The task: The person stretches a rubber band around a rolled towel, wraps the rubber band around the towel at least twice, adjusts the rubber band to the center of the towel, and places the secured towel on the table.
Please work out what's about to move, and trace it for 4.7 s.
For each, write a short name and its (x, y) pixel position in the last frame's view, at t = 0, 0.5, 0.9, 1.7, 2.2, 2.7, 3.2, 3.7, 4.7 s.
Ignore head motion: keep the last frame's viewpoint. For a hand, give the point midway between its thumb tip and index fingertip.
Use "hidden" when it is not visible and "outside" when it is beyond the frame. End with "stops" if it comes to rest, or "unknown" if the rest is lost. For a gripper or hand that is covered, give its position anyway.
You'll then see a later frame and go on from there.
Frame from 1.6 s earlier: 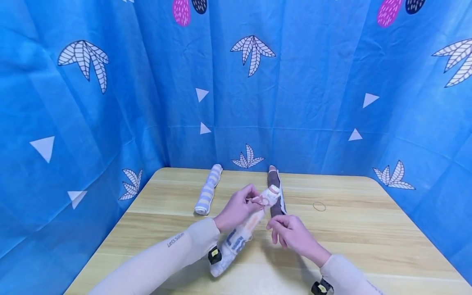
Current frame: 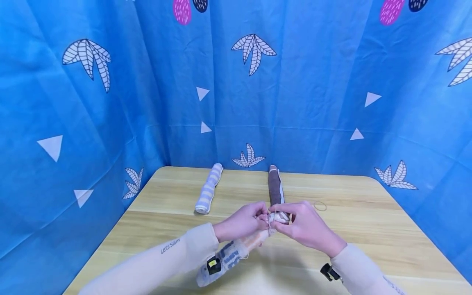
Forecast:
rolled white patterned towel: (249, 244) (248, 243) (256, 232) (264, 232) (274, 232) (272, 231) (263, 231) (261, 227) (272, 228)
left hand: (264, 224) (268, 225) (268, 220) (270, 236) (267, 238) (261, 242) (265, 236) (266, 231) (264, 235)

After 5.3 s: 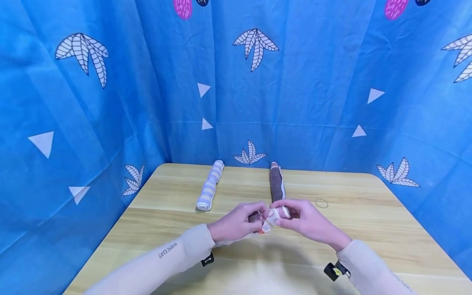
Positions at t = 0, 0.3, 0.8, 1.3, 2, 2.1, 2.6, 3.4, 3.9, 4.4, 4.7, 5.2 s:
rolled white patterned towel: (263, 223) (263, 222) (270, 224) (274, 219) (261, 217) (260, 217) (260, 215) (273, 214) (267, 214) (252, 229) (252, 231) (265, 218)
left hand: (262, 224) (271, 225) (271, 228) (265, 233) (262, 221) (263, 219) (269, 216) (264, 223) (263, 219) (263, 213) (265, 215) (270, 219)

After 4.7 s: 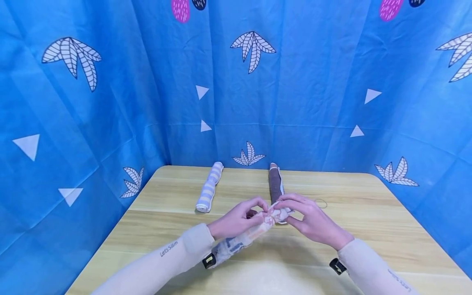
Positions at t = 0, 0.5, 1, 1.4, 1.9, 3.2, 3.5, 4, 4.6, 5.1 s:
rolled white patterned towel: (252, 234) (265, 220) (271, 220) (267, 221) (259, 223) (265, 222) (267, 225) (269, 222) (271, 216) (271, 218)
left hand: (265, 217) (270, 221) (265, 227) (263, 227) (265, 222) (267, 227) (265, 231) (262, 229) (271, 220) (265, 224)

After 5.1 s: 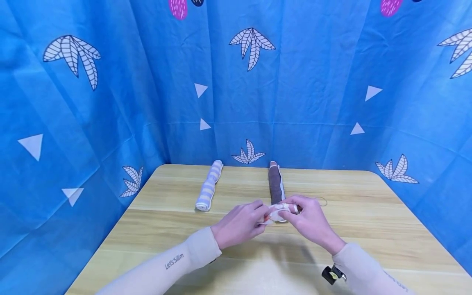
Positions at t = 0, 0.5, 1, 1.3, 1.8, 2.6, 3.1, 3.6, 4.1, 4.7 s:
rolled white patterned towel: (271, 216) (271, 215) (261, 223) (255, 227) (260, 220) (271, 214) (265, 216) (260, 218) (264, 218) (267, 215)

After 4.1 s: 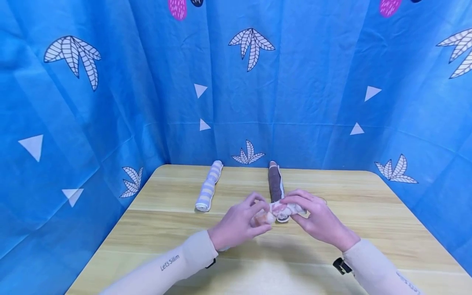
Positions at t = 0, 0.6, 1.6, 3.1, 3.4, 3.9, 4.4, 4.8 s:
left hand: (268, 220) (267, 213) (263, 222) (266, 222) (264, 221) (262, 221) (263, 225) (260, 229)

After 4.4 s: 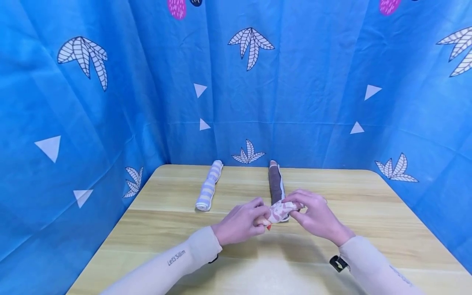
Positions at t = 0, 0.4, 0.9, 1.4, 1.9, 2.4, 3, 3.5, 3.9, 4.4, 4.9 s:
rolled white patterned towel: (268, 219) (270, 218) (264, 215) (258, 219) (260, 218) (264, 217) (267, 214) (270, 214) (268, 212) (260, 218) (265, 216)
left hand: (263, 224) (260, 229) (258, 222) (257, 214) (263, 216) (263, 221) (264, 219) (260, 222) (257, 223) (257, 214) (264, 221)

